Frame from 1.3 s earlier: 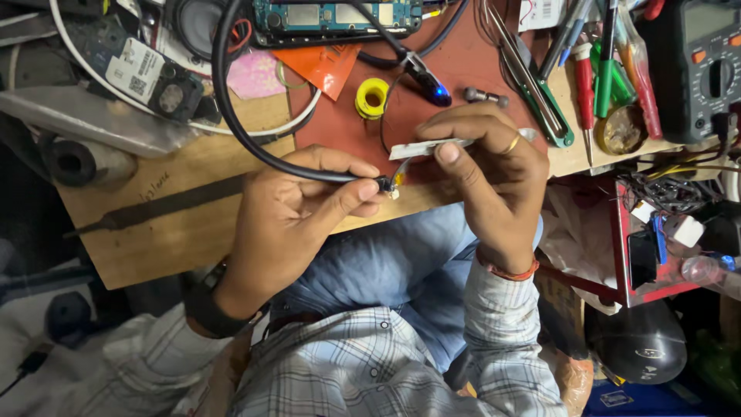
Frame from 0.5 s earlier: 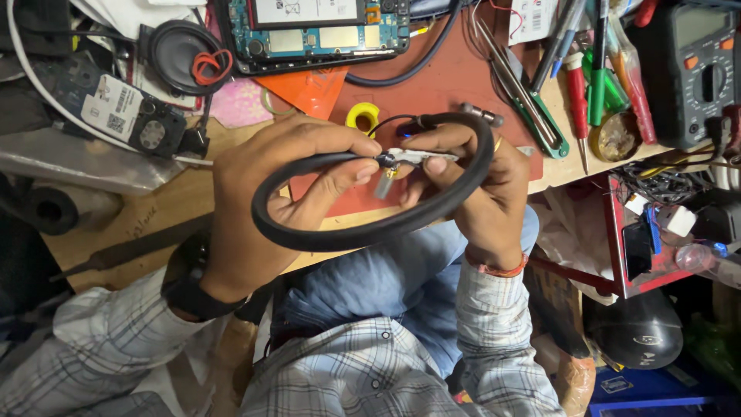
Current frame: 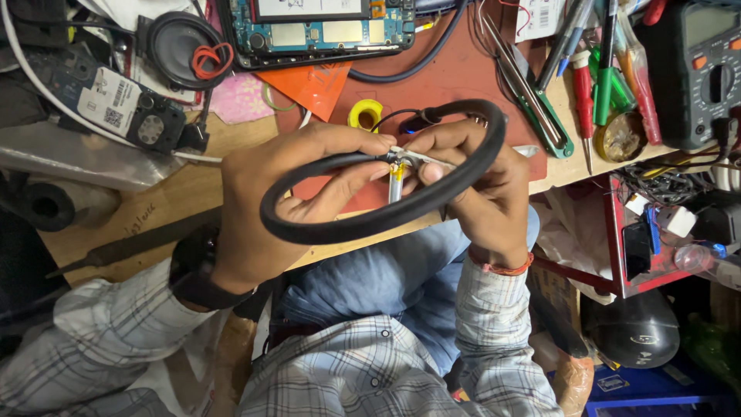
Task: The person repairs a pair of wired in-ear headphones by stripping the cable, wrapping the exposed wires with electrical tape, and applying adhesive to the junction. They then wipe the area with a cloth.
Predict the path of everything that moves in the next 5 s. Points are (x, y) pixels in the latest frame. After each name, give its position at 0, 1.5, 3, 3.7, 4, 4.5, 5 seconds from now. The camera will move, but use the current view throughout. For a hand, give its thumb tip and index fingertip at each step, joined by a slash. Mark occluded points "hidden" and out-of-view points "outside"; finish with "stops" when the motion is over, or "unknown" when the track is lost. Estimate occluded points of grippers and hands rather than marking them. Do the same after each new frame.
black neckband earphones: (342, 231) (226, 104) (160, 85) (125, 124) (86, 159) (71, 128) (327, 130)
white casing half: (419, 159) (429, 180) (411, 216) (414, 244) (422, 266) (443, 264) (545, 274)
left hand: (377, 172)/(376, 140) (368, 185)/(380, 155) (357, 211)/(363, 195) (348, 255)/(358, 221) (362, 275)/(361, 241) (380, 266)/(374, 233) (506, 288)/(471, 267)
right hand: (432, 165)/(421, 145) (478, 156)/(502, 143) (408, 220)/(434, 199) (416, 245)/(454, 224) (418, 267)/(466, 248) (436, 265)/(489, 240) (532, 257)/(592, 221)

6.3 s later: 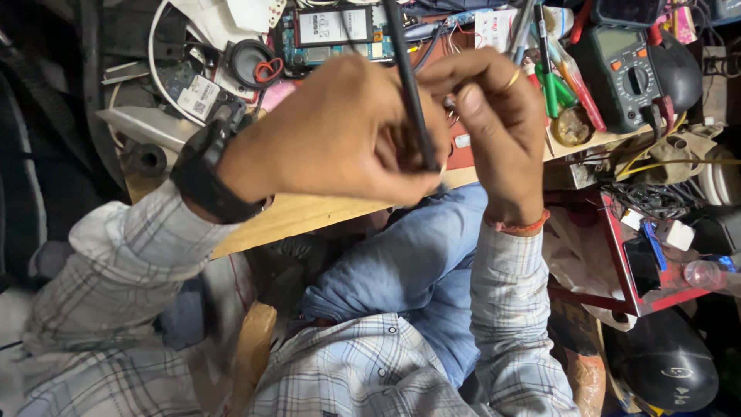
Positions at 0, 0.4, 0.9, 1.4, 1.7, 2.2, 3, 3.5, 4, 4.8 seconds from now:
black neckband earphones: (405, 75) (416, 79) (325, 86) (290, 75) (292, 74) (296, 76) (282, 71) (288, 72) (285, 69) (293, 74)
left hand: (425, 176)/(424, 155) (371, 192)/(378, 170) (359, 168)/(367, 150) (361, 156)/(367, 131) (364, 154)/(368, 130) (363, 156)/(366, 135) (364, 156)/(369, 130) (367, 159)/(371, 135) (365, 158)/(371, 135) (377, 160)/(366, 138)
right hand: (467, 86)/(437, 78) (403, 149)/(393, 131) (381, 173)/(392, 151) (382, 164)/(395, 139) (383, 164)/(387, 147) (384, 156)/(394, 141) (406, 183)/(414, 151) (394, 176)/(388, 149) (387, 178)/(392, 144) (382, 150)/(389, 128)

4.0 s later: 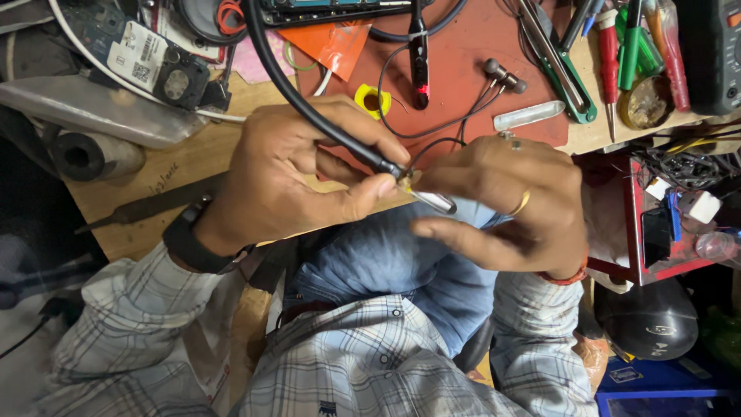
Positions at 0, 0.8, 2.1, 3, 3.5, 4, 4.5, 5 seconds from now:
black neckband earphones: (262, 49) (275, 58) (309, 75) (264, 38) (265, 40) stops
white casing half: (433, 202) hidden (427, 179) (420, 146) (393, 140) stops
black and white casing cover: (528, 115) (528, 115) hidden (532, 146) (405, 136) stops
left hand: (384, 186)/(396, 155) (402, 190)/(389, 163) (399, 179)/(387, 152) (379, 137)/(364, 113) (364, 119)/(366, 108) (360, 116)/(367, 109) (362, 120)/(367, 109) (369, 140)/(383, 118)
right hand: (416, 219)/(429, 176) (412, 180)/(424, 149) (453, 169)/(487, 134) (521, 154)/(551, 137) (406, 157)/(431, 125) (406, 141)/(427, 116) (418, 149)/(425, 133) (416, 157)/(425, 138)

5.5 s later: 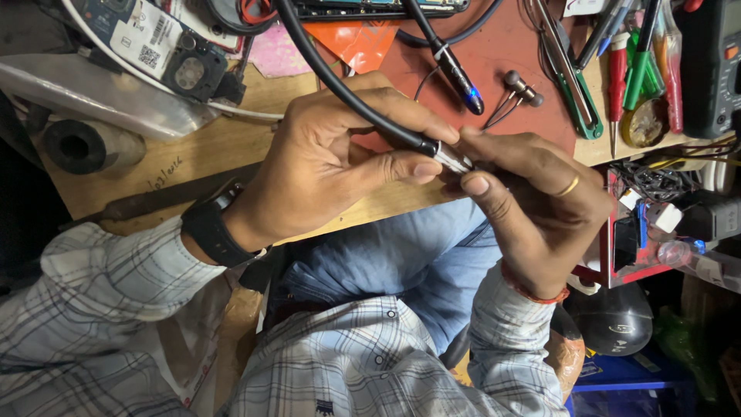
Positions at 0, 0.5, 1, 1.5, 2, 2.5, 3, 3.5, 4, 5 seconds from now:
black neckband earphones: (303, 44) (276, 40) (261, 29) (256, 19) (247, 5) outside outside outside (232, 15) (227, 19)
white casing half: (452, 161) (447, 163) (449, 168) (450, 167) (454, 170) (458, 177) (454, 176) (469, 179) (463, 185) (448, 185)
black and white casing cover: (455, 156) (448, 158) (451, 163) (452, 163) (458, 166) (462, 169) (462, 169) (472, 170) (470, 175) (464, 178)
left hand: (429, 170)/(435, 144) (426, 178)/(441, 146) (429, 179)/(436, 144) (440, 179)/(447, 143) (440, 175)/(443, 140) (441, 176)/(440, 145) (429, 167)/(431, 149) (450, 186)/(452, 157) (453, 198)/(452, 165) (451, 194)/(464, 166)
right hand: (465, 173)/(481, 139) (456, 173)/(474, 146) (449, 179)/(483, 149) (451, 175)/(485, 158) (452, 179)/(478, 153) (465, 202)/(485, 165) (471, 196)/(491, 170) (488, 189)/(497, 162) (480, 185)/(491, 160) (468, 189)/(477, 171)

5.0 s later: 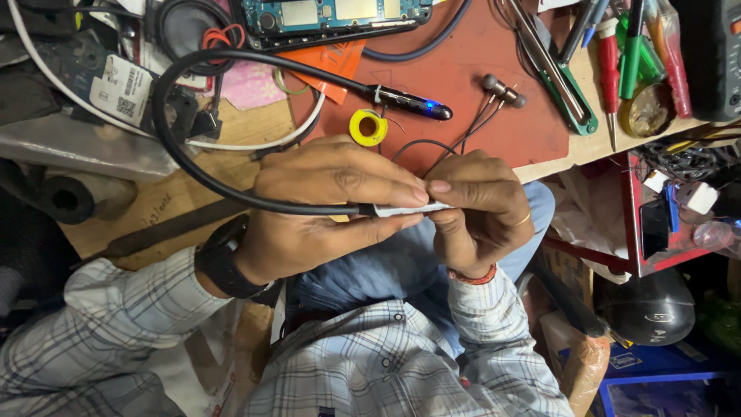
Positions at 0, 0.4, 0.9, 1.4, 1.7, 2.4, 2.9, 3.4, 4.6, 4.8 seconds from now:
black neckband earphones: (164, 79) (158, 81) (161, 72) (161, 55) (157, 107) (332, 391) (332, 362) (331, 371) (235, 255) (168, 91)
white casing half: (411, 210) (399, 209) (422, 214) (412, 214) (394, 225) (393, 221) hidden hidden (419, 219) (427, 213)
black and white casing cover: (426, 202) (430, 203) (434, 205) (409, 203) (394, 219) (394, 216) (397, 219) (394, 225) (419, 213) (422, 206)
left hand: (412, 221)/(416, 196) (406, 218)/(405, 195) (414, 227)/(417, 201) (386, 226)/(370, 188) (362, 235)/(325, 190) (361, 228)/(335, 194) (380, 230)/(353, 203) (377, 225)/(326, 200) (387, 224)/(378, 205) (390, 213)/(385, 198)
right hand: (435, 210)/(446, 190) (429, 213)/(442, 192) (442, 220)/(459, 183) (429, 220)/(448, 202) (411, 230)/(429, 202) (411, 221)/(425, 208) (414, 220)/(433, 219) (397, 223)/(416, 220) (442, 222)/(441, 195) (432, 219)/(439, 189)

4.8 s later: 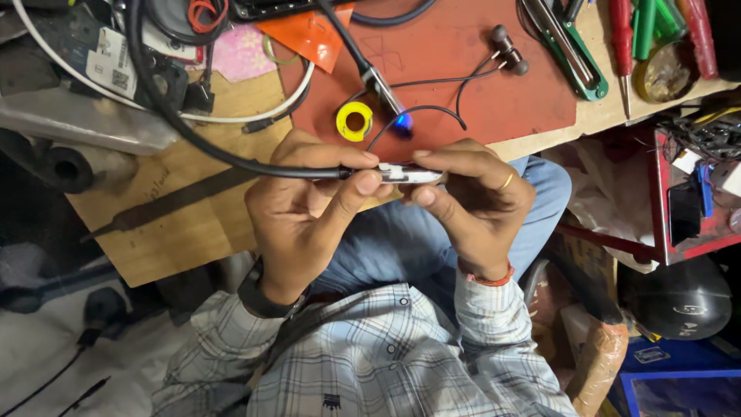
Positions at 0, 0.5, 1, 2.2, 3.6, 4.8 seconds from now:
black neckband earphones: (137, 46) (161, 50) (175, 54) (221, 58) (217, 49) (227, 37)
white casing half: (411, 178) (403, 181) (397, 184) (395, 171) (414, 134) (406, 126)
black and white casing cover: (405, 171) (398, 174) (401, 178) (393, 165) (410, 130) (408, 120)
metal tweezers: (560, 39) (560, 39) (560, 39) (560, 39) (577, 150) (524, 113)
left hand: (371, 178)/(365, 162) (382, 193)/(363, 167) (390, 197)/(381, 176) (353, 222)/(340, 207) (373, 157)/(384, 124) (394, 160)/(406, 131)
right hand: (418, 186)/(425, 154) (417, 185)/(423, 160) (414, 188)/(423, 174) (413, 169)/(418, 144) (531, 125)/(604, 122) (461, 116)/(524, 105)

